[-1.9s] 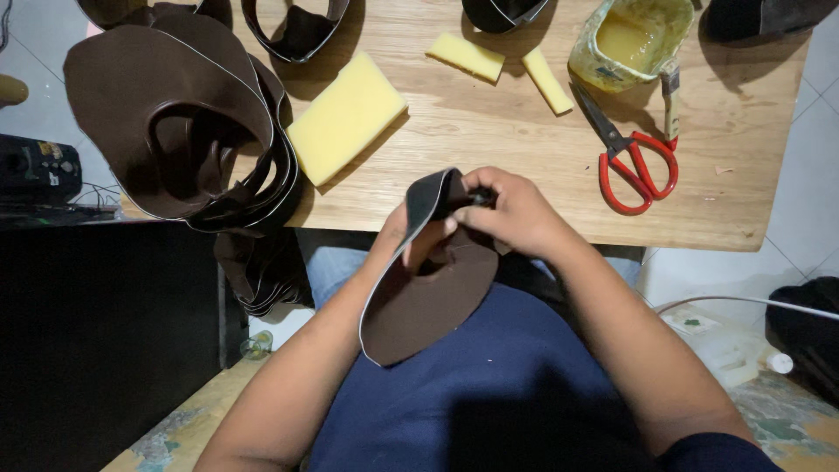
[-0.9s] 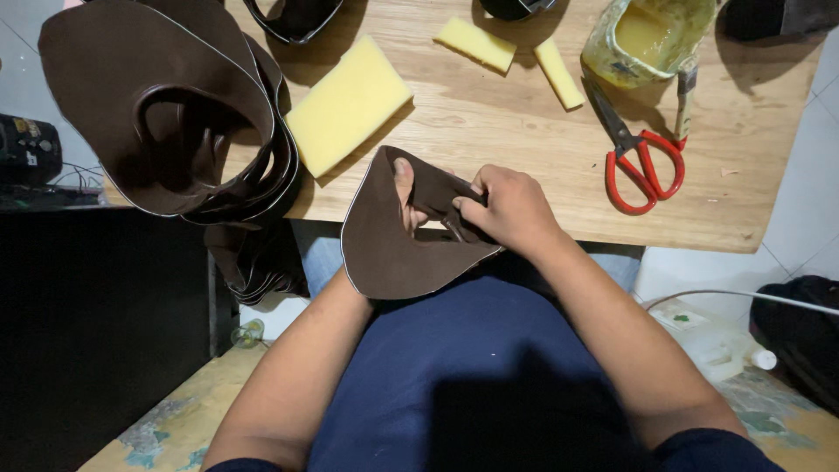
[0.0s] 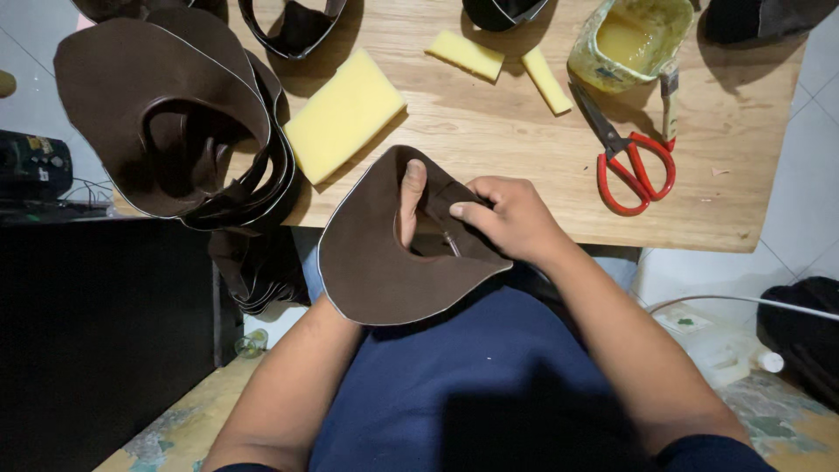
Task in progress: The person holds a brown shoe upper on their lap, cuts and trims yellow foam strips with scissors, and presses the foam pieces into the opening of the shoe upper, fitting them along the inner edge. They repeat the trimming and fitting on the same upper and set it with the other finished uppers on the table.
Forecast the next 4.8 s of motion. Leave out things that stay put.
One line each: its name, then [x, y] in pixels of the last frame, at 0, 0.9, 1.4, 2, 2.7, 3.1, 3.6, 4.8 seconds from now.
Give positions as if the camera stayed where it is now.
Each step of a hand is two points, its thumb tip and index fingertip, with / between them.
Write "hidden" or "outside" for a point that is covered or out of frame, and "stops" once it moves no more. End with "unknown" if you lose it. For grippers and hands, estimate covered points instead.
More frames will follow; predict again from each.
brown shoe upper with black outer side: [404, 246] [401, 241] [382, 249] [525, 90] [517, 114] [523, 128] [410, 256] [412, 246]
left hand: [421, 158]/[435, 189] [448, 202]/[434, 180] [446, 203]/[452, 206] [444, 201]/[425, 148] [447, 209]/[421, 154] [468, 231]/[435, 160] [438, 189]/[451, 186] [422, 172]/[425, 159]
right hand: [457, 210]/[461, 207] [460, 206]/[476, 202] [462, 202]/[477, 196] [502, 158]/[498, 148] [483, 174]/[489, 152] [479, 188]/[491, 179] [482, 175]/[486, 142] [446, 213]/[453, 202]

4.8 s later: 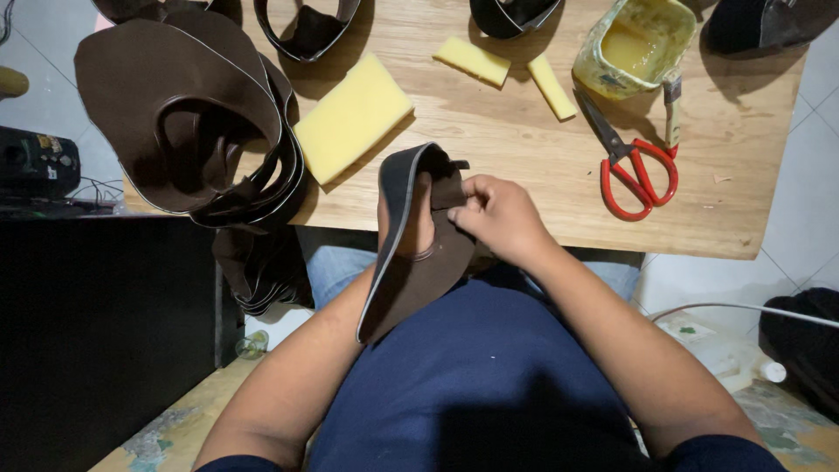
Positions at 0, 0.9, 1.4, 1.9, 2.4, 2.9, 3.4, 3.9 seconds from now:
brown shoe upper with black outer side: [417, 246] [436, 192] [403, 179] [405, 188] [406, 189] [410, 138] [448, 251] [407, 249]
left hand: [429, 174]/[431, 162] [330, 168]/[333, 154] [468, 154]/[456, 153] [466, 163]/[459, 161] [462, 169]/[458, 164] [453, 212]/[485, 181] [436, 194]/[458, 192] [428, 195]/[446, 192]
right hand: [451, 215]/[458, 205] [494, 165]/[502, 153] [474, 204]/[471, 167] [483, 157]/[487, 130] [476, 157]/[480, 137] [488, 141]/[496, 125] [454, 188]/[471, 168] [457, 195]/[467, 177]

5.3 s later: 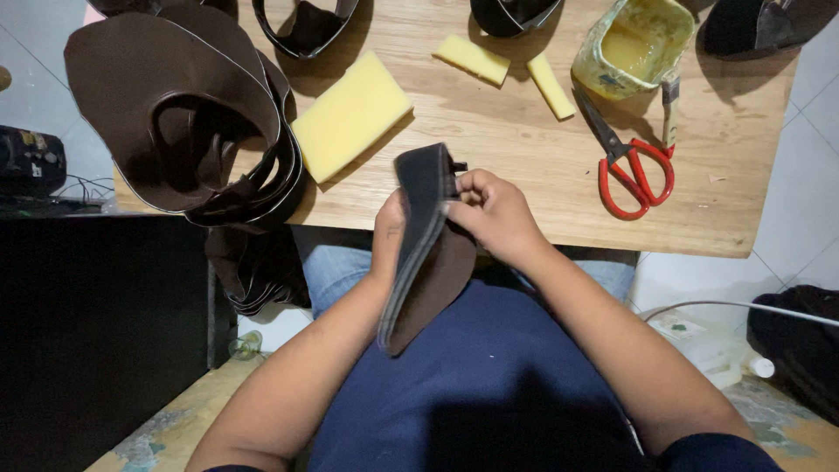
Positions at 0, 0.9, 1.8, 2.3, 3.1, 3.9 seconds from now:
brown shoe upper with black outer side: [427, 249] [440, 248] [410, 266] [438, 187] [427, 213] [427, 208]
left hand: [430, 190]/[445, 185] [441, 194]/[443, 196] [429, 191]/[437, 184] [320, 176]/[316, 162] [473, 181]/[471, 186] [466, 190]/[462, 212]
right hand: [446, 209]/[452, 193] [467, 189]/[480, 179] [468, 215]/[467, 193] [510, 191]/[522, 169] [487, 189]/[495, 182] [500, 181]/[504, 175]

